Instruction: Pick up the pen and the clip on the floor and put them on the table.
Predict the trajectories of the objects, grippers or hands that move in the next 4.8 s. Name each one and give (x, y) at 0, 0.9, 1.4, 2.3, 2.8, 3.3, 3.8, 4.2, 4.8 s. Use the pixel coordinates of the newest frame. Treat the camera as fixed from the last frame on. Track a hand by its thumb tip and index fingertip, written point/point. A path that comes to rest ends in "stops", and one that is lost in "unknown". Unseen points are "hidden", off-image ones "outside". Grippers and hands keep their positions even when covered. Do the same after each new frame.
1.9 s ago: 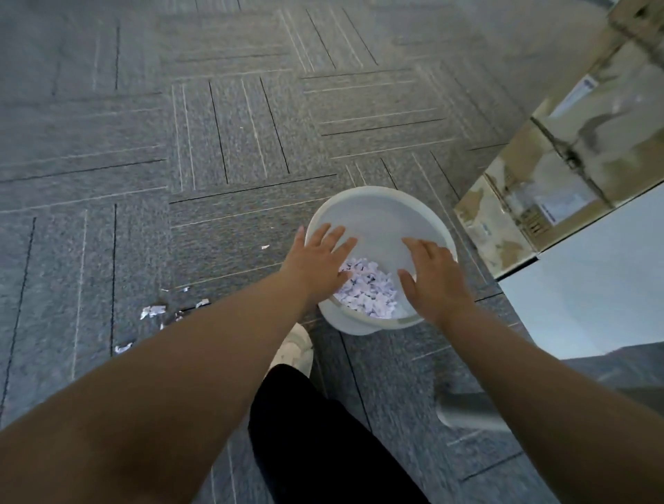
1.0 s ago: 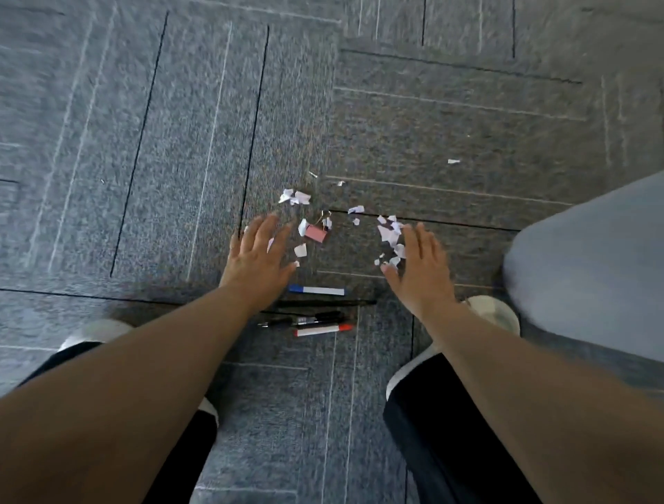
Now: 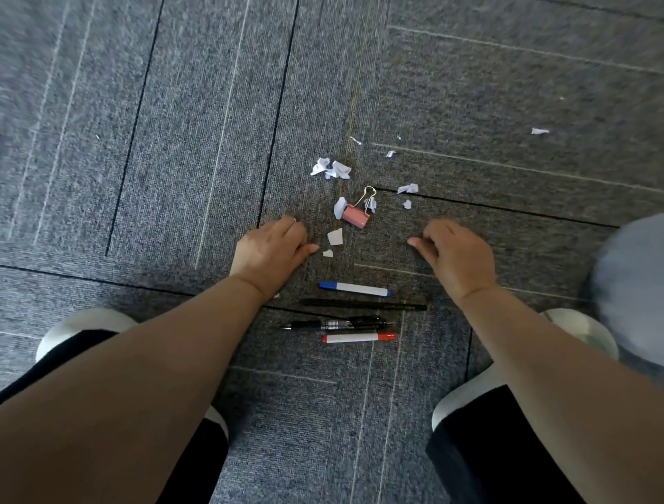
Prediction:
handful of white paper scraps: (331, 168) (331, 168) (331, 168) (334, 171) (336, 173) (322, 198) (307, 224) (306, 231) (305, 240)
handful of white paper scraps: (408, 190) (408, 190) (408, 190) (408, 190) (386, 170) (390, 194) (395, 217) (399, 236) (369, 228)

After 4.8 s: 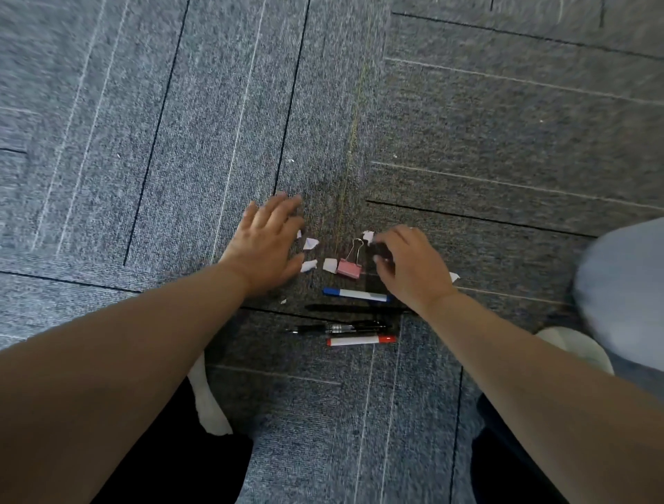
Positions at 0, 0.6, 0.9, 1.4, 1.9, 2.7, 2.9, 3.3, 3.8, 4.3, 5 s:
handful of white paper scraps: (310, 249) (317, 265) (326, 271) (318, 266) (327, 272) hidden hidden hidden hidden hidden hidden
handful of white paper scraps: (369, 238) (402, 250) (405, 258) (409, 272) hidden hidden hidden hidden hidden hidden hidden
small white paper bits: hidden hidden hidden hidden hidden hidden hidden hidden hidden (270, 277) (282, 282)
small white paper bits: hidden hidden hidden hidden hidden (470, 305) (470, 305) (470, 305) (470, 305) (443, 294) (427, 285)
left hand: (307, 251)/(306, 215) (319, 272)/(321, 224) (320, 279)/(318, 262) (327, 263)/(309, 206) (324, 275)/(314, 264) outside outside outside (480, 216)/(489, 112) (277, 285)/(263, 257) (284, 284)/(279, 278)
right hand: (379, 256)/(375, 239) (400, 254)/(413, 215) (398, 282)/(396, 269) (388, 277)/(415, 236) (398, 277)/(410, 276) unknown

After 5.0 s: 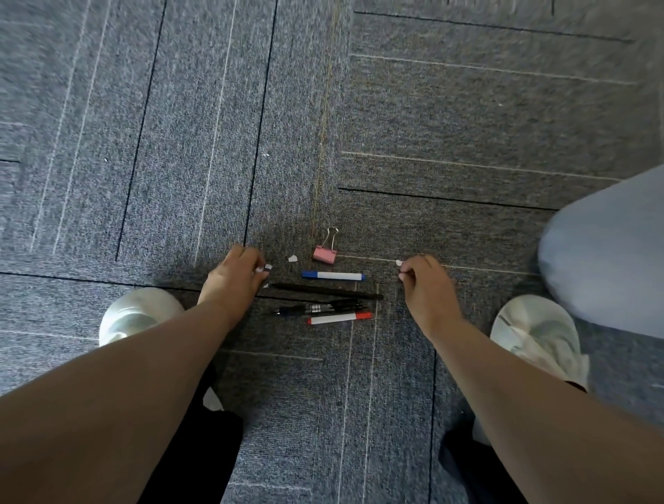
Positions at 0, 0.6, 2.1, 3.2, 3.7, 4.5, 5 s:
small white paper bits: (400, 264) (393, 275) hidden hidden hidden hidden hidden
left hand: (266, 269)/(261, 265) (269, 271)/(261, 262) (267, 267)/(263, 258) (238, 269)/(246, 270) (271, 285)/(265, 276) (231, 263)/(240, 255) (265, 287)/(260, 279)
right hand: (405, 271)/(402, 267) (391, 264)/(399, 261) (360, 251)/(356, 265) (288, 258)/(296, 254) (312, 232)/(309, 236) (381, 223)/(364, 224) (366, 231)/(354, 231)

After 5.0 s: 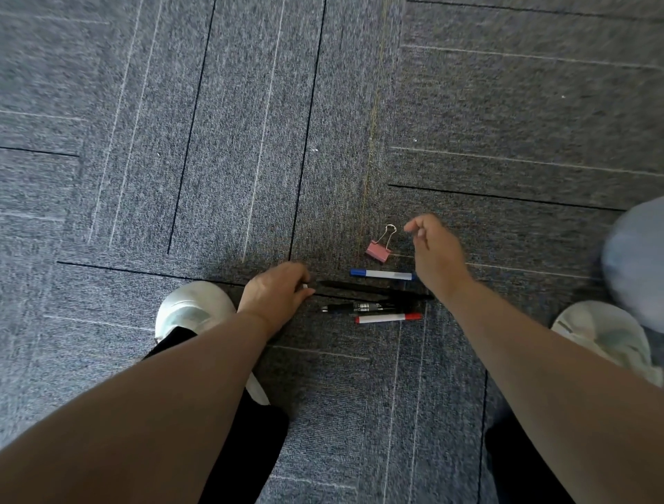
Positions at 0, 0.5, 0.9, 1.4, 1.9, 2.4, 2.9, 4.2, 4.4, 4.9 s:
left hand: (313, 284)/(307, 276) (308, 220)/(302, 222) (305, 171)/(305, 170) (321, 143)/(312, 147) (354, 130)/(343, 136) outside outside (398, 259)/(388, 193) (345, 303)/(339, 245) (328, 259)/(340, 219)
right hand: (419, 230)/(406, 229) (421, 221)/(408, 223) (420, 194)/(412, 203) (427, 160)/(423, 166) (483, 161)/(469, 167) unknown

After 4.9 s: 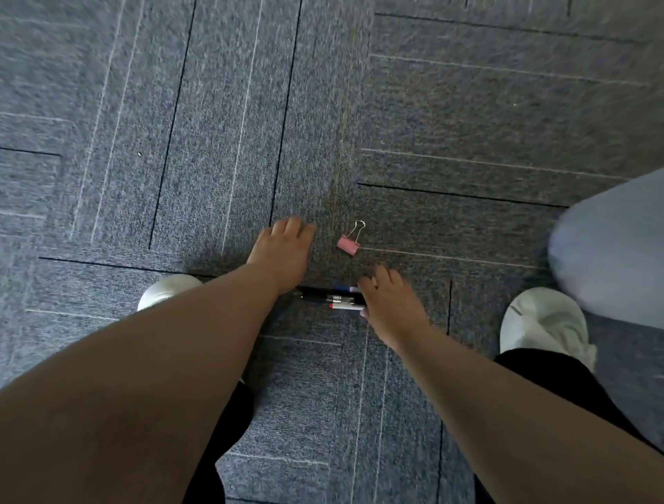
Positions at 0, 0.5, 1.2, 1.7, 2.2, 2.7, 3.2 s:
pink binder clip: (349, 244) (352, 246) (352, 248) (402, 190) hidden hidden hidden
black click pen: (332, 298) (332, 298) (362, 230) (421, 152) hidden hidden hidden
bunch of two markers and a black pencil: (349, 296) (423, 262) (443, 260) (558, 206) hidden hidden hidden
left hand: (301, 252)/(312, 215) (365, 251)/(352, 228) (368, 252)/(344, 225) (417, 186)/(386, 161) unknown
right hand: (365, 304)/(358, 272) (435, 274)/(440, 270) (449, 270)/(456, 272) (590, 232)/(612, 254) unknown

